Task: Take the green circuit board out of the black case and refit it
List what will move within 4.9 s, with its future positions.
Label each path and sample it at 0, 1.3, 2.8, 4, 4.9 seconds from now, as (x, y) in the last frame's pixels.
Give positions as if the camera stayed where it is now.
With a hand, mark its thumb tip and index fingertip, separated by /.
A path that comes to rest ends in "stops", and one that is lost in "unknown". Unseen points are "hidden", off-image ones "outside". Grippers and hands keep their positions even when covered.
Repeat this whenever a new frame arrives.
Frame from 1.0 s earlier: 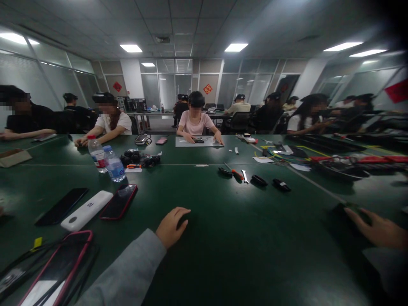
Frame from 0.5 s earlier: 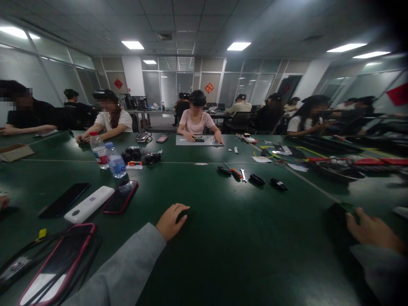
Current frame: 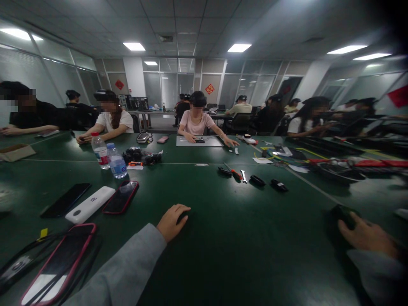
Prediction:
green circuit board: (348, 214) (190, 213) (188, 209) (190, 210) (194, 206)
black case: (340, 216) (189, 214) (214, 200) (207, 215) (207, 215)
left hand: (186, 217)/(191, 210) (184, 204)/(184, 197) (184, 205)/(187, 201) (184, 205)/(188, 201) (186, 208)/(185, 201)
right hand: (333, 214)/(347, 208) (202, 214)/(194, 208) (219, 200)/(211, 198) (213, 209)/(219, 192) (199, 219)/(200, 202)

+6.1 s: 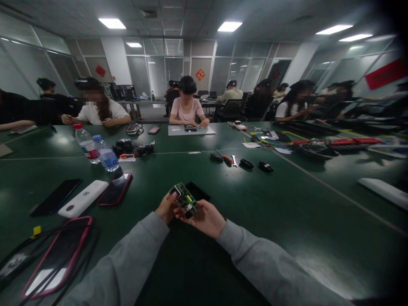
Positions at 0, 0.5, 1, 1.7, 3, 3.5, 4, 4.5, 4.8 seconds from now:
green circuit board: (184, 200) (187, 206) (215, 179) (194, 184) (276, 180) (292, 181) (308, 183) (183, 193) (179, 197)
black case: (198, 192) (198, 192) (198, 192) (189, 192) (269, 184) (287, 184) (303, 184) (180, 199) (178, 196)
left hand: (177, 193)/(182, 188) (183, 201)/(186, 191) (170, 185)/(175, 184) (168, 185)/(173, 184) (169, 186)/(175, 185) (170, 186)/(175, 185) (171, 187)/(176, 185) (181, 192)/(179, 187) (177, 190)/(177, 186)
right hand: (196, 202)/(182, 205) (190, 207)/(184, 206) (223, 176)/(211, 176) (194, 189)/(197, 176) (268, 186)/(275, 174) unknown

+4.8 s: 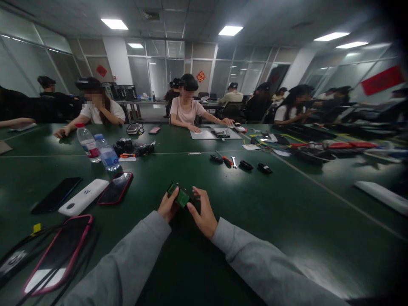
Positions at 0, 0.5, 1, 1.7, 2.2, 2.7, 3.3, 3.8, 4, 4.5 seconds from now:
green circuit board: (180, 196) (186, 201) (188, 200) (181, 196) (182, 195) stops
black case: (180, 195) (191, 200) (193, 197) (191, 193) (198, 186) (198, 189) (199, 185) (195, 190) (196, 189) (199, 184)
right hand: (191, 203)/(195, 187) (195, 195)/(190, 193) (196, 196)/(190, 193) (192, 201)/(196, 184) (205, 188)/(203, 181) (205, 188)/(200, 187) (204, 189)/(202, 186) (203, 190)/(201, 189) (205, 189)/(203, 189) (204, 191)/(214, 173)

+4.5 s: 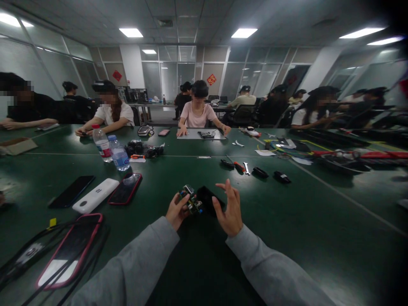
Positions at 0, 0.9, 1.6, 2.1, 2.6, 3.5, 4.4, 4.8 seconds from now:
green circuit board: (191, 199) (199, 200) (197, 204) (199, 206) (200, 205) (206, 211) (202, 213) (203, 211)
left hand: (188, 197)/(187, 192) (188, 196)/(187, 193) (192, 201)/(193, 195) (199, 207)/(195, 196) (205, 213)/(200, 195) (208, 223)/(203, 200) (208, 222)/(204, 202) (206, 218)/(200, 195)
right hand: (215, 200)/(226, 182) (200, 210)/(207, 190) (202, 212)/(203, 199) (196, 216)/(205, 194) (202, 213)/(207, 194) (213, 211)/(209, 198) (209, 212)/(209, 200) (205, 215)/(208, 202)

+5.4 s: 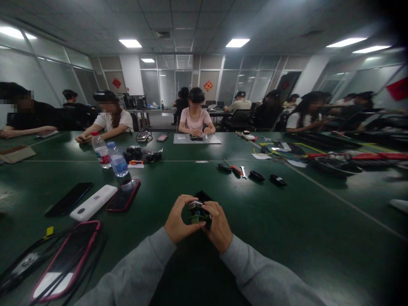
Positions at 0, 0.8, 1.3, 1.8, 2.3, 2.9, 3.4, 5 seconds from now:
green circuit board: (200, 214) (200, 215) (200, 214) (219, 198) (214, 191) (204, 195) (225, 194) hidden
black case: (203, 196) (203, 196) (203, 196) (203, 196) (203, 196) (199, 205) (220, 203) hidden
left hand: (203, 223)/(198, 201) (202, 222)/(200, 202) (205, 225)/(199, 198) (189, 207)/(185, 192) (186, 204)/(185, 194) stops
right hand: (202, 220)/(203, 207) (203, 218)/(203, 208) (203, 219)/(203, 207) (215, 202)/(223, 189) (211, 196)/(216, 184) (206, 203)/(207, 187) (226, 199)/(227, 187) unknown

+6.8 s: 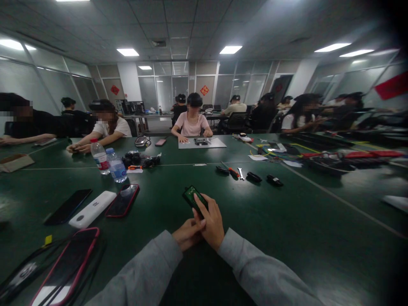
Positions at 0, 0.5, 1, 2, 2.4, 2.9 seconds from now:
green circuit board: (194, 198) (195, 199) (194, 201) (184, 200) (189, 204) (185, 208)
left hand: (205, 221)/(210, 222) (208, 226)/(214, 221) (208, 228)/(213, 221) (183, 202)/(184, 199) (188, 206)/(188, 200) (188, 206)/(186, 198)

